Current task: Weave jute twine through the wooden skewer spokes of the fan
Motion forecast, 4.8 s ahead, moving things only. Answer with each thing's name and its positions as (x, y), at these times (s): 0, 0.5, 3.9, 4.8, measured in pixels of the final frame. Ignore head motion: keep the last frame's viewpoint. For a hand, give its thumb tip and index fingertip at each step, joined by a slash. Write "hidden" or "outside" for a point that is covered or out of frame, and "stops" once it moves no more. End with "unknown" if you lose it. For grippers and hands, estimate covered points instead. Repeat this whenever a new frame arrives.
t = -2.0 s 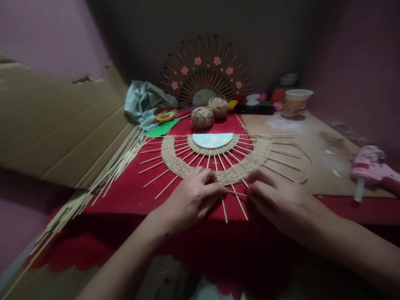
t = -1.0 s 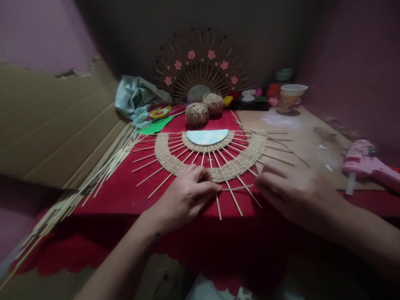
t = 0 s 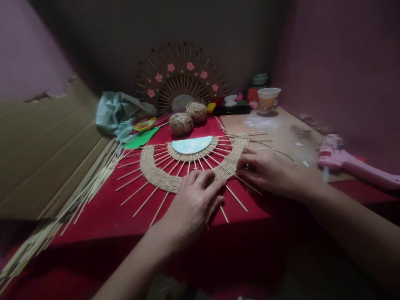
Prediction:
loose strand of jute twine: (266, 146) (278, 163) (246, 167) (270, 176)
left hand: (222, 195)/(230, 181) (222, 196)/(229, 183) (227, 188)/(232, 186) (226, 194)/(239, 185)
right hand: (241, 170)/(240, 174) (271, 194)/(274, 203) (250, 172)/(249, 178) (275, 191)/(278, 201)

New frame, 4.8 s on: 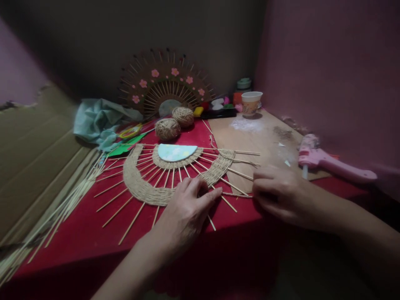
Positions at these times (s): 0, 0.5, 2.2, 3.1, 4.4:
loose strand of jute twine: (253, 179) (239, 159) (263, 143) (254, 161) (239, 126)
left hand: (212, 200)/(225, 190) (213, 199)/(224, 186) (222, 184)/(231, 176) (223, 183)/(234, 175) (218, 184)/(231, 172)
right hand: (258, 194)/(262, 204) (241, 161)/(241, 167) (266, 132)/(256, 131) (257, 160)/(254, 163) (240, 140)/(238, 139)

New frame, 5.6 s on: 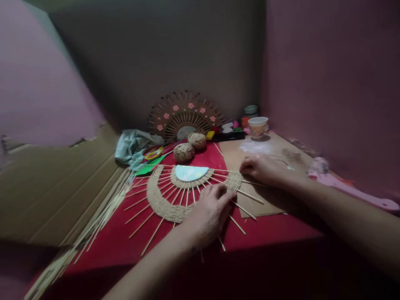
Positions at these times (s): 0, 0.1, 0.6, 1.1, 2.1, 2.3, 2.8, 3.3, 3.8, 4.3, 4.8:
loose strand of jute twine: (269, 160) (269, 159) (267, 160) (267, 160) (267, 160) (267, 160) (267, 160) (267, 160) (267, 160) (253, 158) (252, 160)
left hand: (231, 204)/(238, 194) (231, 206)/(237, 195) (253, 183)/(237, 160) (245, 194)/(250, 180) (236, 209)/(242, 192) (227, 198)/(236, 182) (231, 202)/(238, 182) (229, 200)/(237, 180) (219, 180)/(227, 173) (238, 173)/(240, 173) (240, 169)/(240, 171)
right hand: (244, 170)/(240, 174) (244, 169)/(241, 173) (213, 154)/(213, 143) (223, 155)/(225, 142) (218, 162)/(216, 153) (219, 162)/(216, 151) (223, 162)/(218, 151) (224, 162)/(220, 152) (238, 142)/(233, 140) (254, 164)/(249, 165) (253, 161)/(250, 164)

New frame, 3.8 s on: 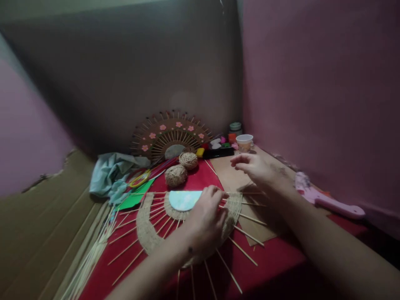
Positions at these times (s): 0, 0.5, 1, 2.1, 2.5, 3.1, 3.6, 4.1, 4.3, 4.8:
loose strand of jute twine: (262, 180) (250, 177) (249, 180) (267, 187) (263, 202) (257, 225) (240, 208) (242, 220) (239, 221) (234, 229)
left hand: (225, 208)/(231, 200) (238, 195)/(239, 193) (240, 191)/(240, 191) (238, 180)/(240, 180) (240, 179)/(241, 179) (238, 180)/(240, 180) (238, 189)/(241, 187) (237, 208)/(237, 214) (231, 213)/(231, 219) (222, 232)/(225, 237)
right hand: (236, 165)/(230, 163) (252, 184)/(247, 185) (250, 181)/(247, 183) (266, 186)/(262, 190) (266, 204)/(253, 206) (266, 233)/(254, 240) (241, 209)/(236, 213) (240, 185)/(230, 178) (243, 191)/(236, 188) (241, 191)/(237, 194)

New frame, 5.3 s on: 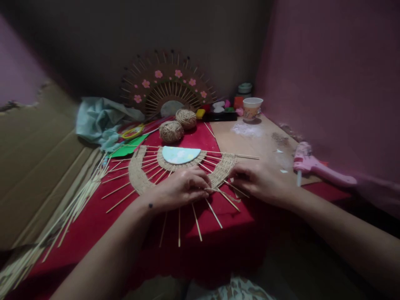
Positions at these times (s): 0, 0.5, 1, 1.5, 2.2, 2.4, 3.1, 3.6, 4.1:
loose strand of jute twine: (214, 191) (222, 215) (237, 240) (253, 243) (252, 236) (233, 235) (190, 210) (188, 212) (185, 216)
left hand: (212, 195)/(215, 198) (217, 210)/(220, 217) (237, 242)/(244, 234) (254, 259)/(261, 245) (257, 259)/(263, 244) (239, 255)/(247, 243) (186, 213)/(195, 211) (183, 214)/(191, 211) (182, 214)/(185, 215)
right hand: (234, 181)/(229, 181) (229, 185)/(222, 187) (229, 181)/(222, 182) (232, 181)/(221, 182) (232, 180)/(222, 183) (233, 180)/(223, 183) (231, 183)/(223, 185) (220, 223)/(217, 227) (210, 225)/(208, 226)

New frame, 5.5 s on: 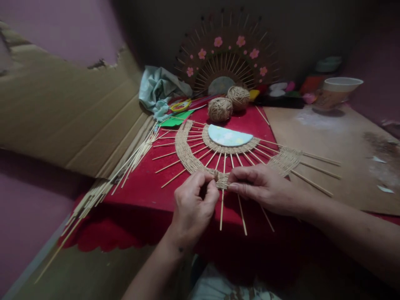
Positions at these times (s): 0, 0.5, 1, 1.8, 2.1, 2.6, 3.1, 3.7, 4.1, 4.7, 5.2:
loose strand of jute twine: (216, 178) (209, 182) (197, 177) (217, 191) (225, 195) (227, 197) (229, 205) (233, 219) (246, 229) (213, 190) (216, 193)
left hand: (213, 182)/(217, 186) (209, 181)/(212, 184) (192, 176)/(196, 176) (212, 195)/(216, 176) (221, 198)/(226, 199) (219, 202)/(222, 202) (216, 216)/(222, 208) (228, 237)/(236, 230) (241, 254)/(250, 242) (210, 193)/(209, 191) (208, 196)/(208, 195)
right hand: (227, 187)/(235, 196) (231, 191)/(243, 197) (228, 191)/(244, 197) (227, 193)/(229, 199) (239, 174)/(237, 182) (284, 199)/(277, 202) (255, 225)/(241, 212) (252, 223)/(240, 207) (255, 223)/(244, 209) (262, 221)/(246, 207) (255, 220)/(240, 206)

